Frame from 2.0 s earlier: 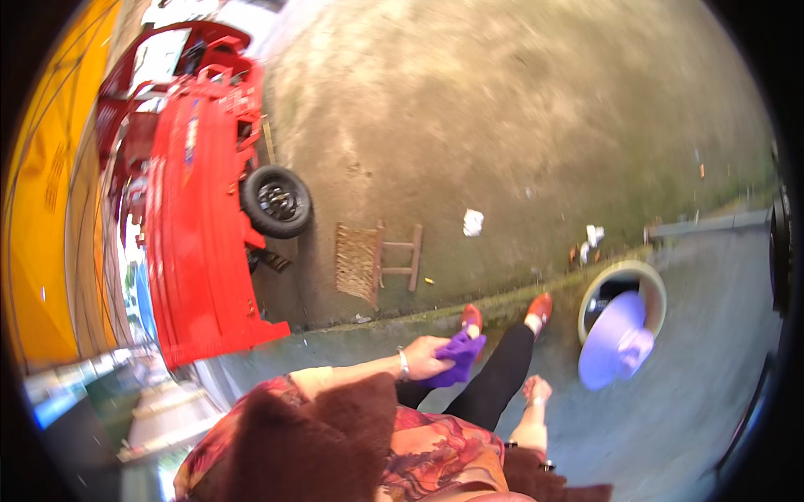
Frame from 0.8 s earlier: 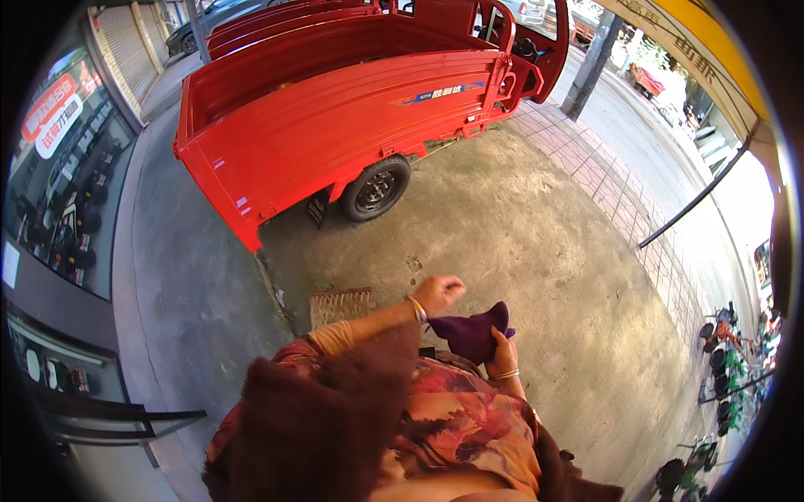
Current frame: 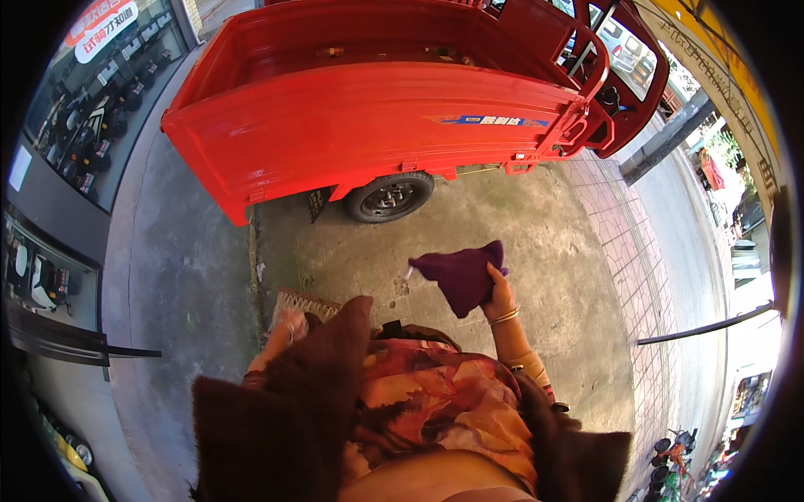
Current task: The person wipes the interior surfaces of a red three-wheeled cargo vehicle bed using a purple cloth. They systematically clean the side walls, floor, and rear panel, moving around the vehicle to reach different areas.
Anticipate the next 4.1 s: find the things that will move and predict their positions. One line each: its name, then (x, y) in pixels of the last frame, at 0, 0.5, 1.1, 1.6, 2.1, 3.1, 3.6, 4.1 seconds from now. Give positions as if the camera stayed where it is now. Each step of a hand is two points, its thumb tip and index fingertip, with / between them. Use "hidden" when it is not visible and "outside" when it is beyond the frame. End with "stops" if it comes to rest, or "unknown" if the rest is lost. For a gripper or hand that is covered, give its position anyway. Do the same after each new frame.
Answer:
purple cloth: (462, 276) (536, 140) (413, 74) (544, 84) (555, 87) (592, 122) (578, 126) (554, 149)
left hand: (303, 316)/(302, 323) (317, 73)/(312, 71) (304, 81)/(298, 82) (303, 82)/(297, 83) (466, 78)/(460, 75) (432, 71)/(422, 74) (435, 69)/(425, 72) (447, 65)/(439, 69)
right hand: (487, 264)/(474, 257) (545, 135)/(544, 131) (406, 82)/(405, 67) (538, 87)/(542, 87) (553, 92)/(555, 88) (589, 119)/(586, 124) (578, 122)/(574, 124) (563, 141)/(557, 145)

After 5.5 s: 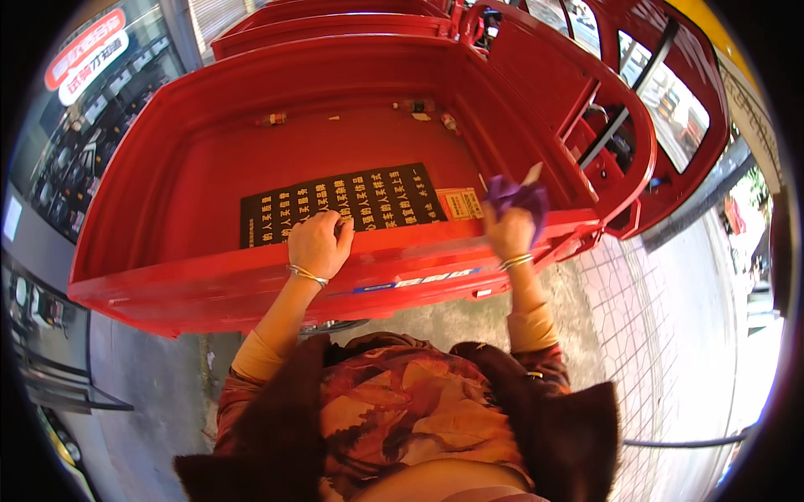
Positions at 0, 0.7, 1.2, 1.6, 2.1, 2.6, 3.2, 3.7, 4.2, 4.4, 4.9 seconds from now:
purple cloth: (518, 202) (452, 222) (374, 238) (222, 255) (168, 251) (109, 274) (89, 288) (80, 292) (75, 281) (79, 288) (97, 221)
left hand: (348, 219)/(338, 224) (480, 243)/(460, 220) (378, 265)/(372, 228) (236, 264)/(221, 245) (179, 259)/(175, 252) (106, 271)/(106, 268) (80, 290)/(80, 282) (71, 300)/(71, 296) (78, 292)/(76, 285) (77, 282)/(79, 278) (95, 216)/(99, 211)
right hand: (486, 205)/(501, 220) (536, 205)/(529, 202) (519, 194)/(514, 202) (473, 190)/(471, 189) (301, 208)/(320, 215) (323, 203)/(340, 214) (339, 217)/(353, 232) (326, 213)/(332, 220) (141, 271)/(146, 270) (146, 268)/(152, 268) (148, 264)/(153, 262)

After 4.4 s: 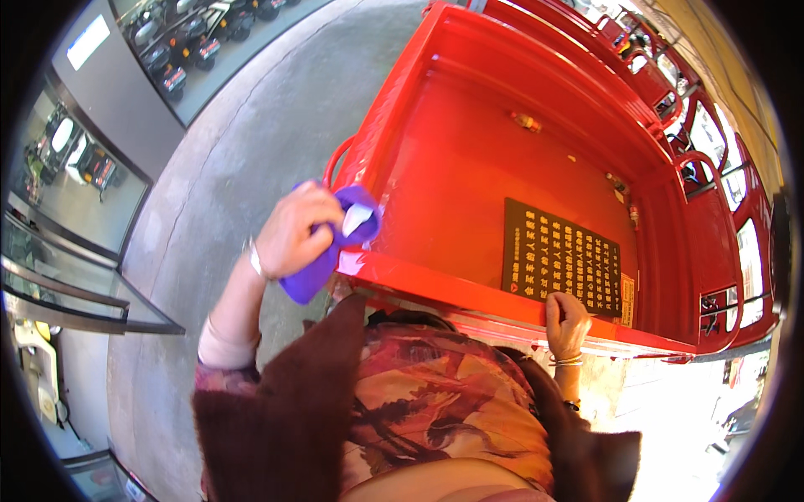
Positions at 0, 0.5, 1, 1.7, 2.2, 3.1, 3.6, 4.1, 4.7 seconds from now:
purple cloth: (329, 241) (371, 125) (351, 224) (343, 235) (349, 218) (362, 203) (399, 109) (411, 98) (348, 139)
left hand: (323, 226)/(334, 221) (377, 116)/(384, 112) (327, 244)/(335, 231) (350, 217)/(350, 211) (364, 249)/(357, 242) (367, 208)/(377, 208) (417, 98)/(423, 99) (431, 88)/(436, 86) (357, 115)/(368, 118)
right hand: (552, 297)/(554, 298) (560, 296)/(560, 294) (551, 296)/(556, 296) (559, 297)/(556, 297) (442, 237)/(437, 238) (462, 248)/(461, 269) (458, 272)/(461, 278) (333, 185)/(343, 182) (338, 151)/(350, 150)

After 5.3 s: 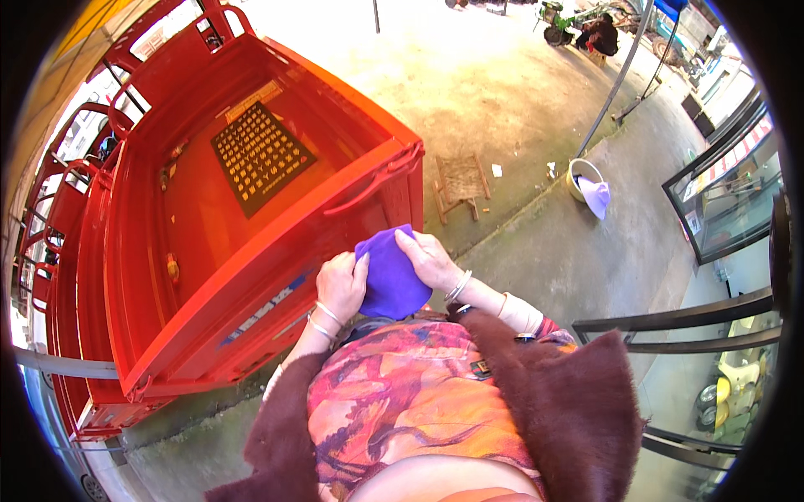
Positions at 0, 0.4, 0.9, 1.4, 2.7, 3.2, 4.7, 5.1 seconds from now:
purple cloth: (391, 272) (343, 245) (392, 228) (382, 167) (387, 159) (336, 207) (346, 197) (253, 274)
left hand: (367, 258)/(362, 267) (312, 214)/(329, 210) (352, 192)/(350, 194) (315, 127)/(289, 115) (251, 228)/(250, 241) (249, 233)/(248, 245) (352, 189)/(349, 173) (235, 262)/(227, 255)
right hand: (396, 238)/(383, 246) (398, 225)/(395, 225) (418, 224)/(410, 220) (393, 124)/(402, 109) (383, 143)/(396, 139) (325, 194)/(333, 184) (408, 123)/(400, 126) (323, 189)/(320, 190)

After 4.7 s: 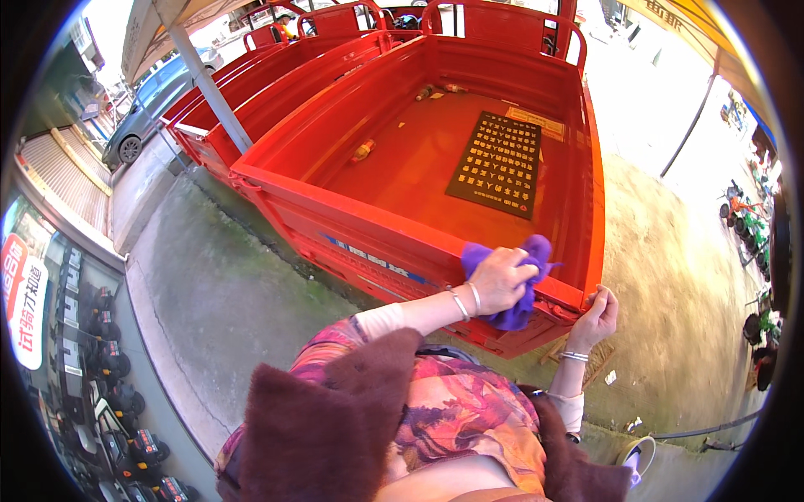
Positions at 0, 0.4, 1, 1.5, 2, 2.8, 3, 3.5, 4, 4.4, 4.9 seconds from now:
purple cloth: (511, 284) (401, 240) (304, 200) (280, 187) (258, 185) (250, 180) (261, 176) (309, 146) (330, 129) (304, 146) (257, 188)
left hand: (521, 283)/(533, 273) (400, 218)/(402, 208) (301, 174)/(308, 170) (264, 166)/(270, 164) (248, 163)/(254, 160) (251, 166)/(255, 159) (268, 154)/(272, 147) (311, 121)/(318, 117) (332, 106)/(340, 102) (309, 121)/(316, 116) (257, 162)/(265, 156)
right hand: (604, 291)/(598, 286) (506, 262)/(503, 259) (477, 218)/(487, 231) (501, 236)/(506, 238) (504, 251)/(509, 253) (394, 205)/(397, 205) (318, 187)/(321, 188) (325, 182)/(329, 192) (318, 188)/(320, 193) (317, 181)/(320, 187) (304, 177)/(313, 182)

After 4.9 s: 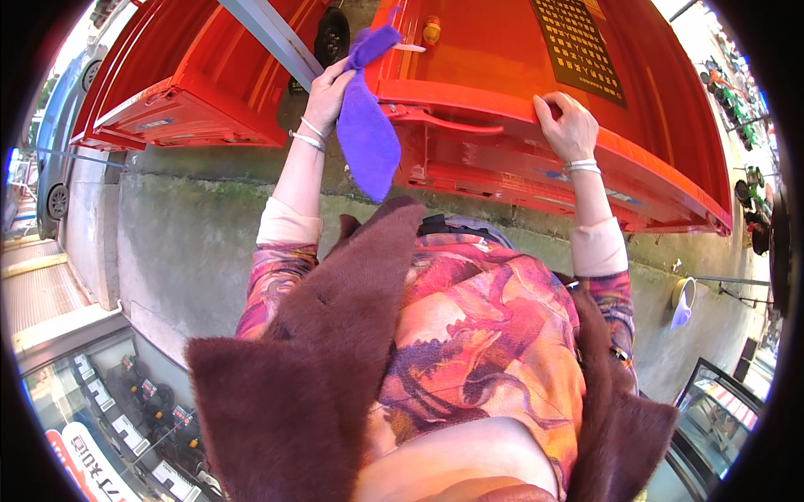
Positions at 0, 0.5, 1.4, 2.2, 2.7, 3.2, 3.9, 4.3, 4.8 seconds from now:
purple cloth: (367, 119) (381, 120) (382, 148) (471, 156) (446, 137) (527, 160) (651, 209) (640, 211) (692, 240)
left hand: (352, 72)/(358, 60) (389, 123)/(388, 105) (382, 147)/(368, 142) (451, 144)/(453, 126) (439, 131)/(443, 123) (444, 148)/(450, 149) (574, 150)/(574, 113) (564, 148)/(563, 115) (560, 147)/(561, 114)
right hand: (537, 99)/(545, 105) (529, 92)/(536, 96) (549, 97)/(556, 104) (543, 117)/(546, 119) (448, 148)/(469, 128) (545, 155)/(558, 164) (670, 208)/(662, 218) (625, 205)/(630, 204) (695, 244)/(694, 248)

